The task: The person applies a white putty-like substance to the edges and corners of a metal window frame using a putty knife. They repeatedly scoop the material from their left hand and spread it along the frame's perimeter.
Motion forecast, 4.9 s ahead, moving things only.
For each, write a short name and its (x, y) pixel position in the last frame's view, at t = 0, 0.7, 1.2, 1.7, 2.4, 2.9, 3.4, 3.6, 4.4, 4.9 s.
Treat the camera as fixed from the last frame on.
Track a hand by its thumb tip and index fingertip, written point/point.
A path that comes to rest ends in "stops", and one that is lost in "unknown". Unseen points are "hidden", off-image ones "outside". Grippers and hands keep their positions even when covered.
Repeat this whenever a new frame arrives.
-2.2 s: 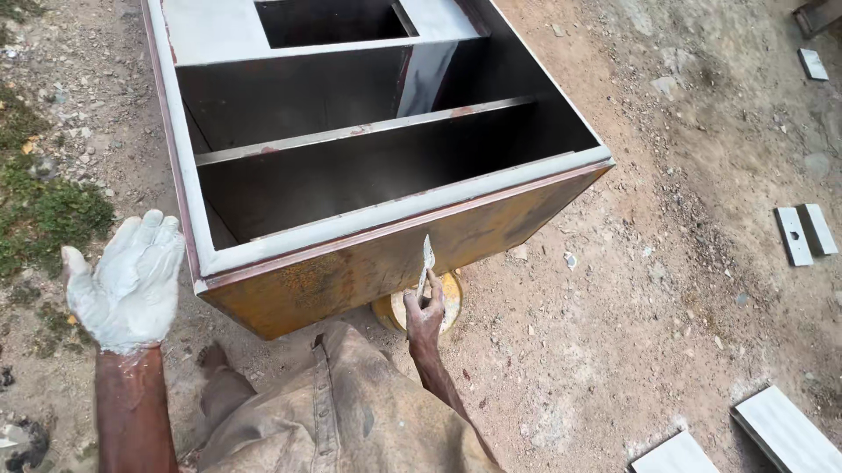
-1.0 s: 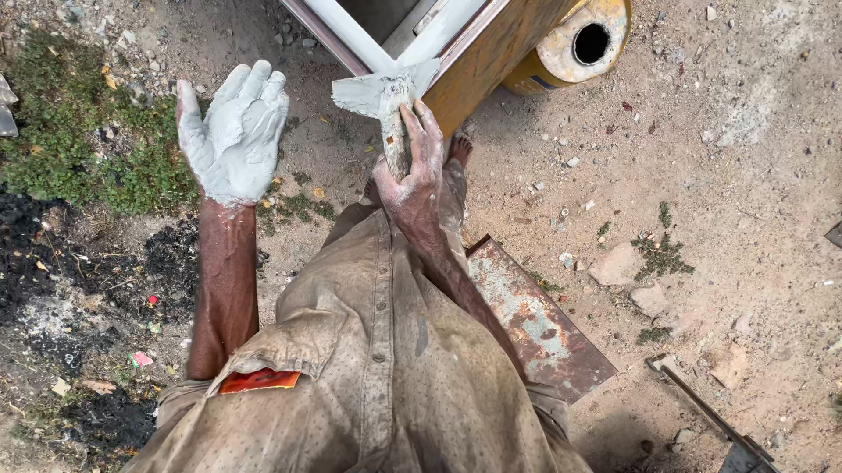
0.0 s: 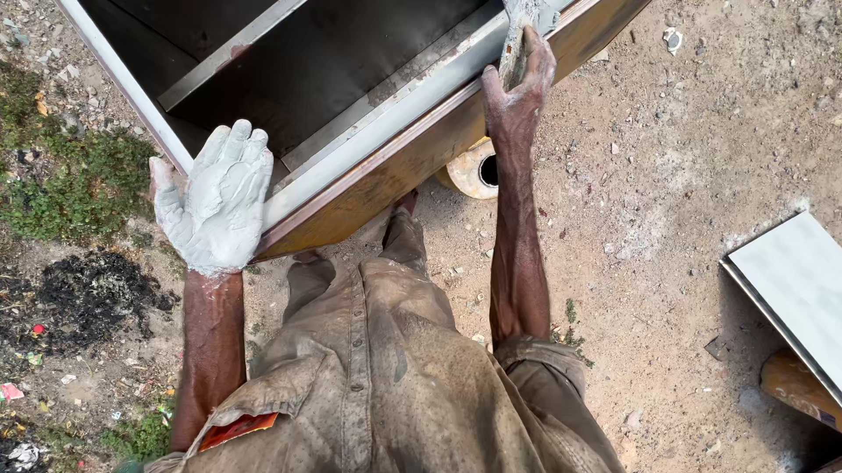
wide putty knife: (521, 24) (486, 202) (322, 302) (319, 246) (331, 302) (215, 167) (233, 143) (243, 164) (258, 191) (233, 184)
lump of white putty: (221, 204) (340, 249) (285, 286) (284, 299) (281, 310) (342, 347) hidden hidden hidden hidden
left hand: (147, 167)/(223, 131) (272, 229)/(345, 182) (233, 308)/(259, 238) (230, 293)/(249, 264) (216, 307)/(258, 294) (306, 367)/(303, 335) unknown
right hand: (490, 69)/(535, 20) (523, 219)/(482, 204) (383, 323)/(340, 302) (370, 261)/(321, 227) (376, 296)/(345, 290) (304, 181)/(238, 159) (220, 94)/(229, 153) (223, 119)/(240, 171) (241, 148)/(251, 198) (222, 140)/(227, 190)

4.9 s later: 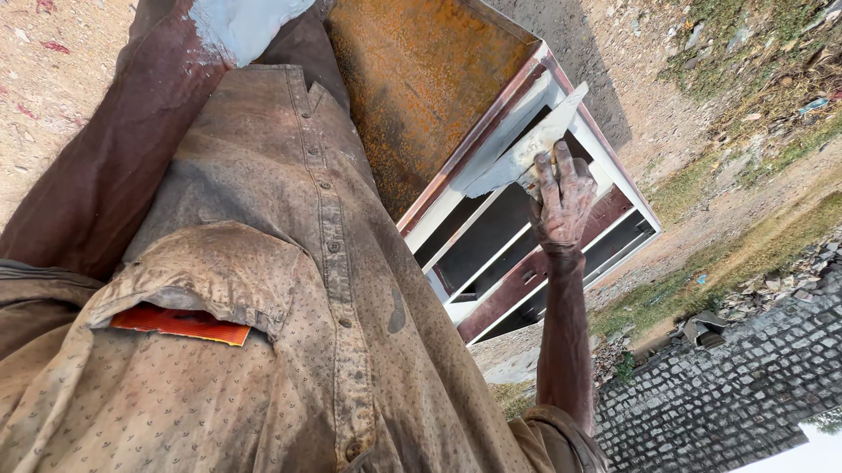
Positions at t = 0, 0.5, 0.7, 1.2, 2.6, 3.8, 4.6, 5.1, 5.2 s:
wide putty knife: (534, 151) (557, 155) (539, 141) (546, 137) (537, 133) (551, 163) (532, 146) (630, 178) (651, 191)
right hand: (538, 187)/(542, 159) (556, 189)/(560, 161) (545, 172)/(543, 146) (561, 181)/(559, 146) (565, 172)/(550, 136) (574, 206)/(558, 176) (552, 191)/(541, 154) (608, 216)/(631, 183) (608, 223)/(615, 194)

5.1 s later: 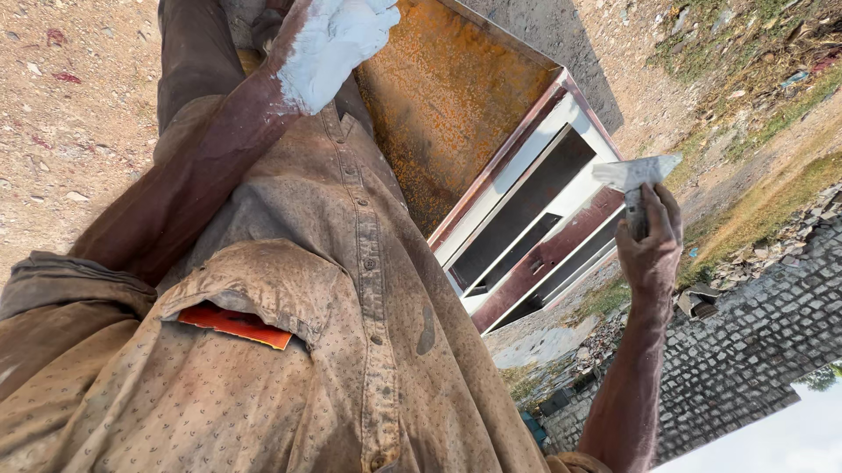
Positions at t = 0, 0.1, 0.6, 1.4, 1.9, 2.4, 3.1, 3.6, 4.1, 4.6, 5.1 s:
wide putty knife: (635, 181) (657, 195) (433, 112) (505, 231) (603, 220) (420, 243) (557, 64) (588, 67) (483, 204) (490, 162) (554, 211)
lump of white putty: hidden hidden (495, 69) outside (539, 9) (619, 78) (651, 74) (669, 70) (668, 91) (644, 144) (580, 184)
right hand: (616, 218)/(637, 186) (619, 225)/(623, 197) (388, 189)/(438, 146) (499, 268)/(512, 230) (578, 248)/(584, 224) (404, 246)/(409, 234) (576, 11)/(548, 71) (617, 11)/(581, 70) (496, 168)/(476, 207) (480, 143)/(497, 146) (552, 214)/(542, 201)

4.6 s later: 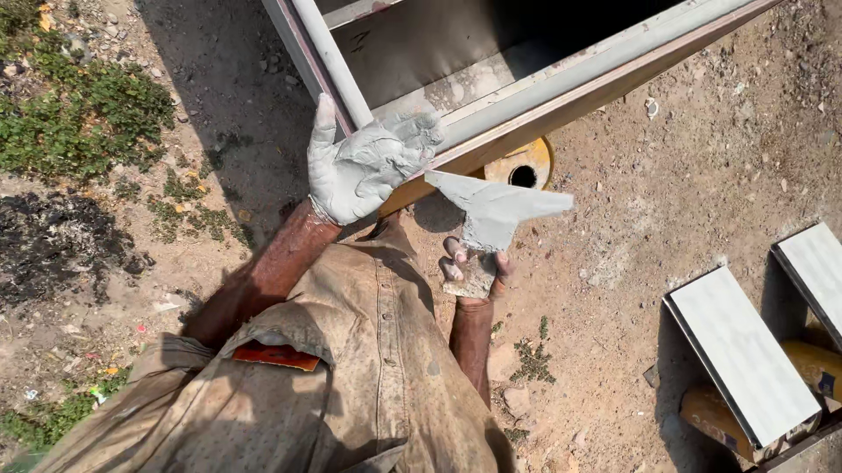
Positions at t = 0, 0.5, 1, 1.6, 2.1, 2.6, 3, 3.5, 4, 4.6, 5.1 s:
wide putty knife: (492, 217) (482, 138) (399, 242) (378, 183) (328, 255) (385, 145) (392, 190) (456, 56) (436, 112) (443, 76) (431, 122)
lump of white putty: (372, 158) (432, 130) (388, 229) (367, 171) (299, 301) (349, 262) (335, 201) (330, 253) (366, 263) stops
left hand: (329, 91)/(433, 112) (424, 95)/(459, 80) (298, 158)/(342, 79) (173, 249)/(210, 175) (219, 355)/(233, 248) (296, 319)/(285, 213) (294, 172)/(303, 170) (301, 250)/(299, 218) (339, 250)/(348, 246) (348, 248)/(343, 228) (342, 249)/(346, 239)
right hand: (500, 255)/(477, 221) (502, 171)/(472, 134) (455, 222)/(399, 239) (425, 237)/(376, 205) (398, 262)/(338, 249) (437, 137)/(392, 157) (453, 203)/(396, 177) (496, 117)/(461, 82) (498, 100)/(438, 111) (502, 76)/(443, 86) (489, 110)/(434, 118)

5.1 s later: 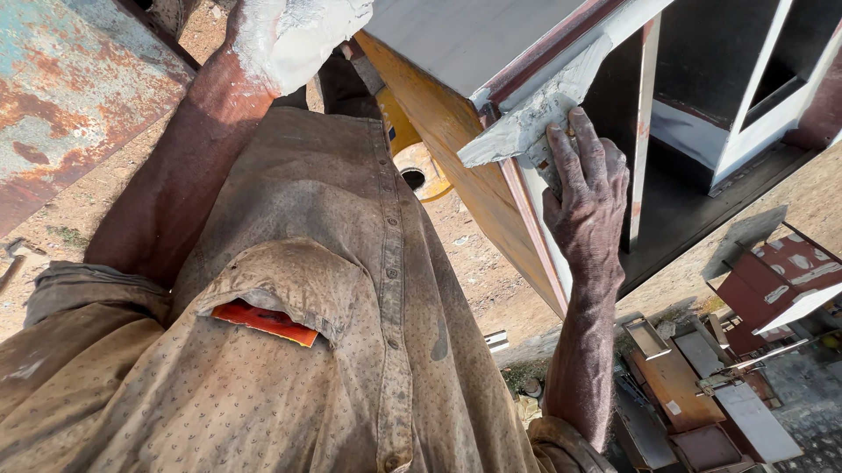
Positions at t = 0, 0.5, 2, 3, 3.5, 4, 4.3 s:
wide putty knife: (542, 118) (590, 117) (569, 114) (546, 134) (642, 145) (610, 113) (594, 130)
lump of white putty: (307, 39) (312, 35) (308, 33) (297, 46) (318, 26) (299, 18) (299, 21)
right hand: (552, 185)/(555, 127) (594, 183)/(606, 125) (594, 190)/(586, 124) (569, 208)/(561, 141) (633, 226)/(639, 162) (613, 178)/(623, 117) (606, 182)/(611, 129)

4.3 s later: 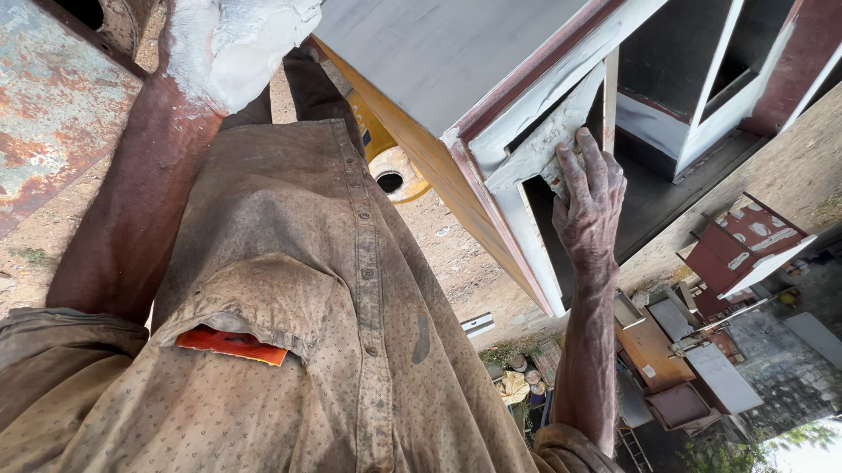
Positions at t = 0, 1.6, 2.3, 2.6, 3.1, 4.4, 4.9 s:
wide putty knife: (553, 138) (553, 170) (541, 132) (563, 179) (599, 91) (598, 78) (591, 76)
lump of white putty: (250, 46) hidden hidden hidden (229, 19) (276, 22) (260, 21)
right hand: (566, 186)/(567, 138) (591, 217)/(574, 164) (571, 205)/(555, 143) (597, 225)/(589, 173) (601, 145)/(613, 98) (626, 146)/(622, 85) (625, 140)/(613, 77)

